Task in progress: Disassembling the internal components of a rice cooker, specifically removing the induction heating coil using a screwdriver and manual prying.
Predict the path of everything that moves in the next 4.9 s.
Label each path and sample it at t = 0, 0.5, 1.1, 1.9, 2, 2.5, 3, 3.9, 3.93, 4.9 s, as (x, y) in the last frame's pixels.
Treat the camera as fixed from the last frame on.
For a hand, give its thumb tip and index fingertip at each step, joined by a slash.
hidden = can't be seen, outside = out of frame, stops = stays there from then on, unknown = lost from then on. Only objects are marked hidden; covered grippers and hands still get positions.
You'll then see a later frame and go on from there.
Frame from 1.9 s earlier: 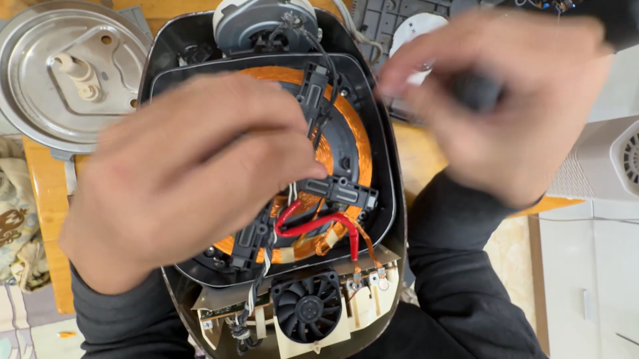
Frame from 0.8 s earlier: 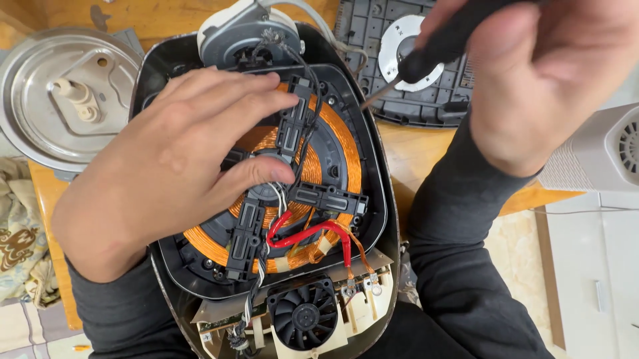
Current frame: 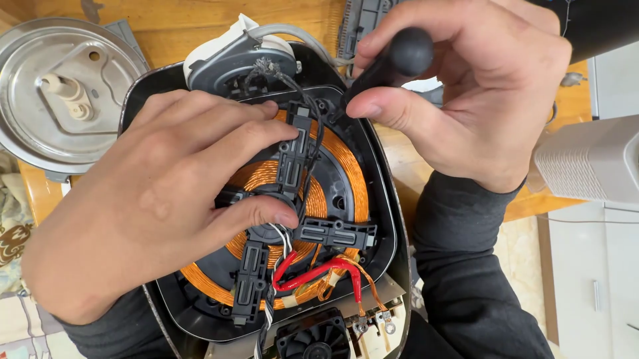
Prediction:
black-handled screwdriver: (385, 70) (393, 70) (391, 53) (398, 47) (396, 46) (396, 50) (387, 72) (378, 116) (377, 116) (402, 105)
right hand: (342, 100)/(372, 51) (348, 101)/(381, 57) (343, 76)/(389, 29) (332, 48)/(415, 36) (334, 50)/(414, 34) (336, 70)/(408, 34) (345, 92)/(378, 26) (359, 139)/(374, 67) (362, 136)/(374, 72) (367, 95)/(388, 99)

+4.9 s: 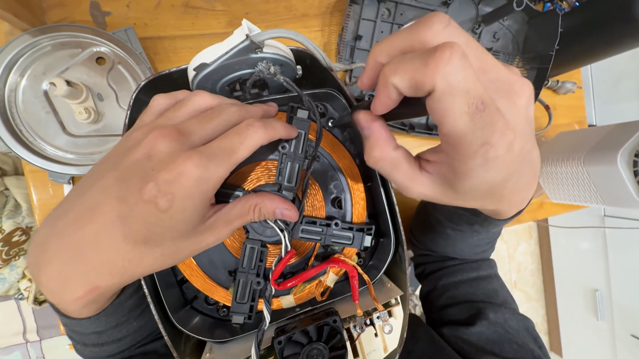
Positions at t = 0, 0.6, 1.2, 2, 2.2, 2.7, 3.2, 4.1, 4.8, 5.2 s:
black-handled screwdriver: (397, 108) (398, 105) (398, 110) (404, 116) (405, 115) (407, 116) (408, 118) (413, 123) stops
left hand: (287, 218)/(285, 134) (288, 216)/(286, 134) (299, 204)/(286, 114) (336, 128)/(349, 97) (337, 125)/(347, 99) (334, 125)/(333, 125) (338, 124)/(351, 99) stops
right hand: (364, 98)/(384, 101) (365, 90)/(386, 92) (362, 99)/(387, 104) (376, 95)/(399, 109) (383, 92)/(398, 106) (375, 94)/(400, 107) (380, 99)/(402, 106) (387, 99)/(406, 115) (380, 97)/(406, 111) (381, 101)/(408, 119)

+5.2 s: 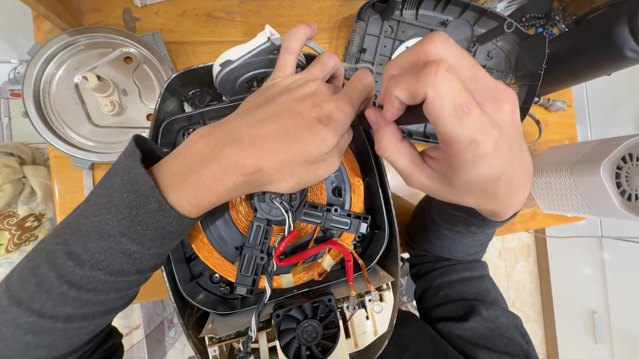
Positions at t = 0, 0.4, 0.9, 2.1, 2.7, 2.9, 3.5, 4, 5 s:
black-handled screwdriver: (405, 115) (407, 117) (411, 118) (412, 124) (415, 127) (411, 134) (412, 137) (420, 131) (420, 134)
left hand: (344, 124)/(357, 102) (346, 130)/(355, 109) (351, 134)/(361, 106) (356, 135)/(360, 118) (360, 136)/(366, 119) (362, 137)/(371, 118) (362, 136)/(378, 115) (359, 135)/(368, 122) (358, 134)/(366, 121)
right hand: (377, 97)/(399, 111) (383, 95)/(400, 112) (371, 100)/(400, 111) (386, 101)/(405, 115) (390, 105)/(409, 121) (393, 114)/(410, 128) (397, 119)/(407, 132) (397, 114)/(416, 126) (391, 121)/(410, 134)

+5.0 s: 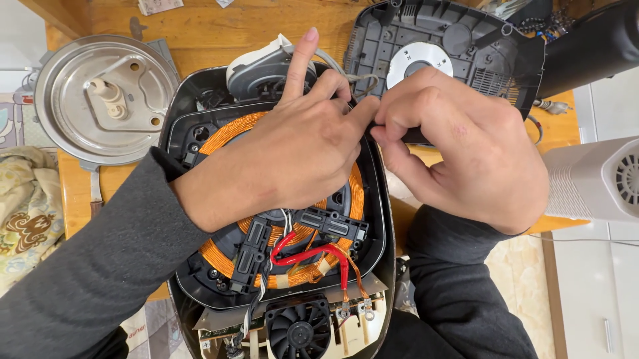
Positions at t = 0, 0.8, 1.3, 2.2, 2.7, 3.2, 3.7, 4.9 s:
black-handled screwdriver: (409, 135) (402, 139) (404, 137) (409, 133) (404, 134) (410, 134) (404, 143) (387, 132)
right hand: (381, 122)/(399, 135) (384, 123)/(401, 134) (385, 125)/(401, 133) (385, 118)/(405, 130) (389, 123)/(404, 130) (384, 120)/(407, 132) (390, 130)/(404, 139) (387, 129)/(414, 145)

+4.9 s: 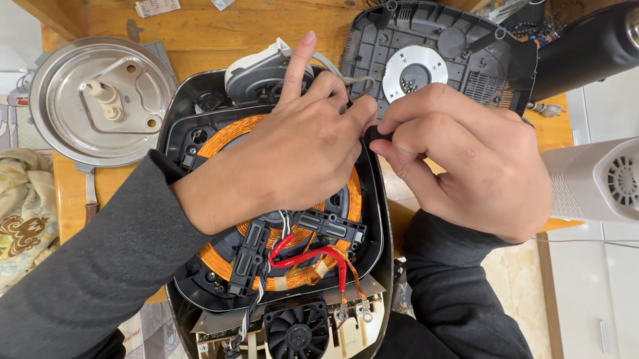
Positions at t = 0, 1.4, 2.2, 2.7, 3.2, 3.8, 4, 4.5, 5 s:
black-handled screwdriver: (381, 136) (474, 40) (210, 101) (160, 120) (161, 128) (173, 119) (159, 122) (151, 131) (150, 145)
opened rice cooker body with copper coil: (276, 207) (276, 207) (275, 213) (257, 216) (268, 213) (280, 209) stops
left hand: (356, 138)/(357, 124) (427, 53)/(435, 44) (164, 148)/(197, 126) (171, 141)/(177, 137) (190, 139)/(199, 131) (197, 142)/(204, 138) (195, 136)/(202, 123) (197, 141)/(203, 124) (197, 145)/(194, 137)
right hand: (382, 132)/(408, 148) (486, 19)/(502, 35) (187, 101)/(253, 47) (142, 122)/(181, 82) (147, 141)/(180, 101) (164, 145)/(175, 86) (161, 146)/(153, 83) (159, 137)/(143, 93) (130, 152)/(138, 132)

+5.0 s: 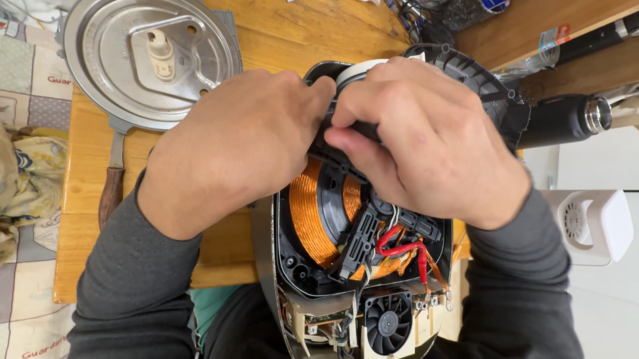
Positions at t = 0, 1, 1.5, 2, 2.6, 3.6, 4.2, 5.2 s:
black-handled screwdriver: (361, 130) (336, 140) (339, 123) (352, 134) (362, 122) (369, 117) (360, 127) (360, 134)
left hand: (301, 133)/(301, 125) (307, 133)/(291, 149) (294, 134)/(288, 147) (302, 127)/(306, 134) (297, 130)/(306, 130) (298, 129)/(317, 123) (311, 123)/(307, 140) (304, 122)/(296, 149)
right hand: (334, 131)/(350, 115) (330, 146)/(341, 124) (324, 134)/(340, 110) (344, 132)/(354, 121) (346, 125)/(348, 105) (343, 125)/(362, 91) (340, 142)/(367, 115) (345, 132)/(360, 121)

